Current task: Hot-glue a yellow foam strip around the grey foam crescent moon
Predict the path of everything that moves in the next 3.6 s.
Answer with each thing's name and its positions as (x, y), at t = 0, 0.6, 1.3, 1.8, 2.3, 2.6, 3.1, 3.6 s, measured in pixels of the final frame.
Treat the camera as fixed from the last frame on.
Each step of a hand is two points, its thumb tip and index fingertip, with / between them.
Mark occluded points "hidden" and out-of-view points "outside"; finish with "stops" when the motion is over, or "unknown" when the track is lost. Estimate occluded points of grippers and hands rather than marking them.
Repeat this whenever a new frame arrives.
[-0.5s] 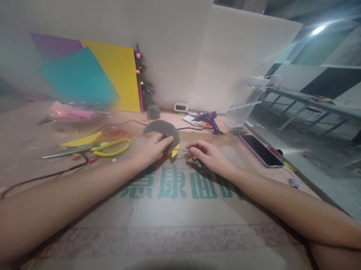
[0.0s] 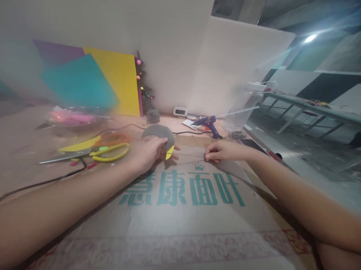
blue hot glue gun: (209, 121) (209, 121) (209, 121) (209, 121) (211, 122) (217, 119) (206, 136) (203, 143)
left hand: (170, 139)/(172, 145) (169, 137)/(168, 146) (171, 138)/(169, 148) (175, 141)/(169, 153) (176, 144)/(170, 155) (175, 143)/(170, 154) (172, 140)/(170, 148) (168, 135)/(168, 143)
right hand: (207, 159)/(210, 163) (220, 148)/(219, 147) (204, 184)/(191, 183) (217, 132)/(217, 127) (213, 133)/(214, 125) (217, 130)/(219, 124) (198, 139)/(197, 145) (196, 151)/(191, 152)

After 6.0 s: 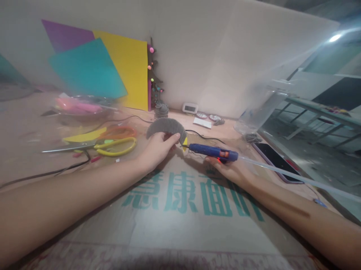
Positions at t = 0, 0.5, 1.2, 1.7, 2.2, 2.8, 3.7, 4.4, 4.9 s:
grey yarn-wrapped crescent moon with yellow tip: (172, 125) (172, 126) (172, 126) (172, 127) (171, 126) (172, 127) (174, 129) (175, 129) (178, 130)
blue hot glue gun: (216, 153) (216, 152) (218, 150) (219, 149) (217, 152) (218, 148) (230, 121) (227, 123) (230, 124)
left hand: (179, 134)/(176, 144) (180, 135)/(177, 144) (181, 135)/(177, 146) (181, 135)/(177, 145) (180, 135)/(176, 145) (180, 136)/(177, 146) (181, 136)/(178, 145) (182, 138)/(177, 148) (184, 140)/(179, 151)
right hand: (206, 157)/(210, 158) (207, 155)/(211, 157) (209, 153)/(212, 154) (210, 152)/(211, 153) (208, 155)/(213, 156) (209, 152)/(211, 152) (226, 127)/(226, 127) (233, 130)/(238, 124) (201, 151)/(200, 138)

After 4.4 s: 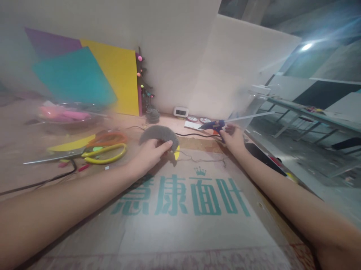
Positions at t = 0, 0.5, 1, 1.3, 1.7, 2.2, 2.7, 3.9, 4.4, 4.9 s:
grey yarn-wrapped crescent moon with yellow tip: (165, 133) (167, 134) (170, 137) (173, 142) (174, 142) (178, 147) (182, 140) stops
left hand: (172, 141)/(168, 152) (174, 143)/(169, 154) (177, 148)/(170, 159) (179, 153)/(170, 164) (180, 155)/(174, 164) (183, 160)/(175, 168) (187, 174)/(186, 153) (177, 168)/(188, 152) (179, 167)/(188, 153) (176, 169)/(187, 154)
right hand: (221, 131)/(226, 126) (190, 154)/(188, 141) (189, 157)/(188, 160) (190, 157)/(188, 159) (189, 157)/(188, 159) (187, 160)/(189, 167) (190, 155)/(192, 163) (186, 159)/(190, 164) stops

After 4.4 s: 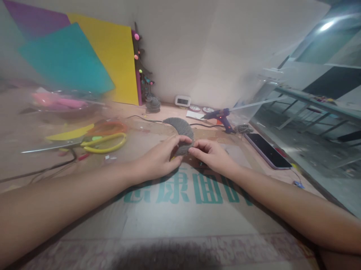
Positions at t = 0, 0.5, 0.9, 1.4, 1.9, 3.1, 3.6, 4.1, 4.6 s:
left hand: (181, 157)/(190, 143) (178, 159)/(189, 144) (180, 157)/(189, 144) (188, 157)/(189, 141) (185, 144)/(180, 154) (185, 143)/(178, 148) (184, 144)/(178, 149) (182, 140)/(176, 148) (182, 139)/(176, 148)

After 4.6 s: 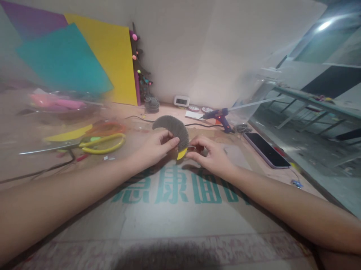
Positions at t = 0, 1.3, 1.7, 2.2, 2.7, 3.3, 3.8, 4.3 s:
grey yarn-wrapped crescent moon with yellow tip: (179, 128) (180, 129) (178, 122) (179, 124) (176, 121) (169, 123) stops
left hand: (181, 139)/(175, 148) (178, 140)/(172, 145) (180, 138)/(176, 140) (180, 140)/(176, 141) (179, 140)/(177, 140) (174, 133)/(169, 144) stops
right hand: (185, 154)/(189, 151) (189, 152)/(191, 153) (192, 143)/(189, 136) (188, 149)/(187, 137) (190, 145)/(192, 154) (205, 126)/(204, 126) (222, 124)/(225, 117) (221, 118)/(222, 118)

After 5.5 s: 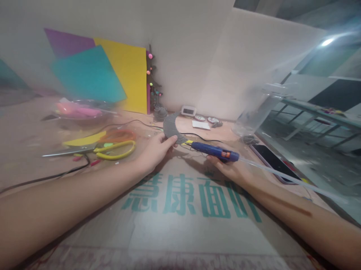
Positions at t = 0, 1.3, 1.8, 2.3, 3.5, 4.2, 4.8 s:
blue hot glue gun: (216, 151) (213, 153) (214, 153) (214, 152) (217, 148) (229, 130) (221, 126)
right hand: (208, 155)/(213, 157) (204, 157)/(213, 160) (204, 156)/(213, 159) (206, 155)/(211, 156) (208, 152)/(212, 152) (223, 135)/(224, 132) (226, 133)/(226, 128)

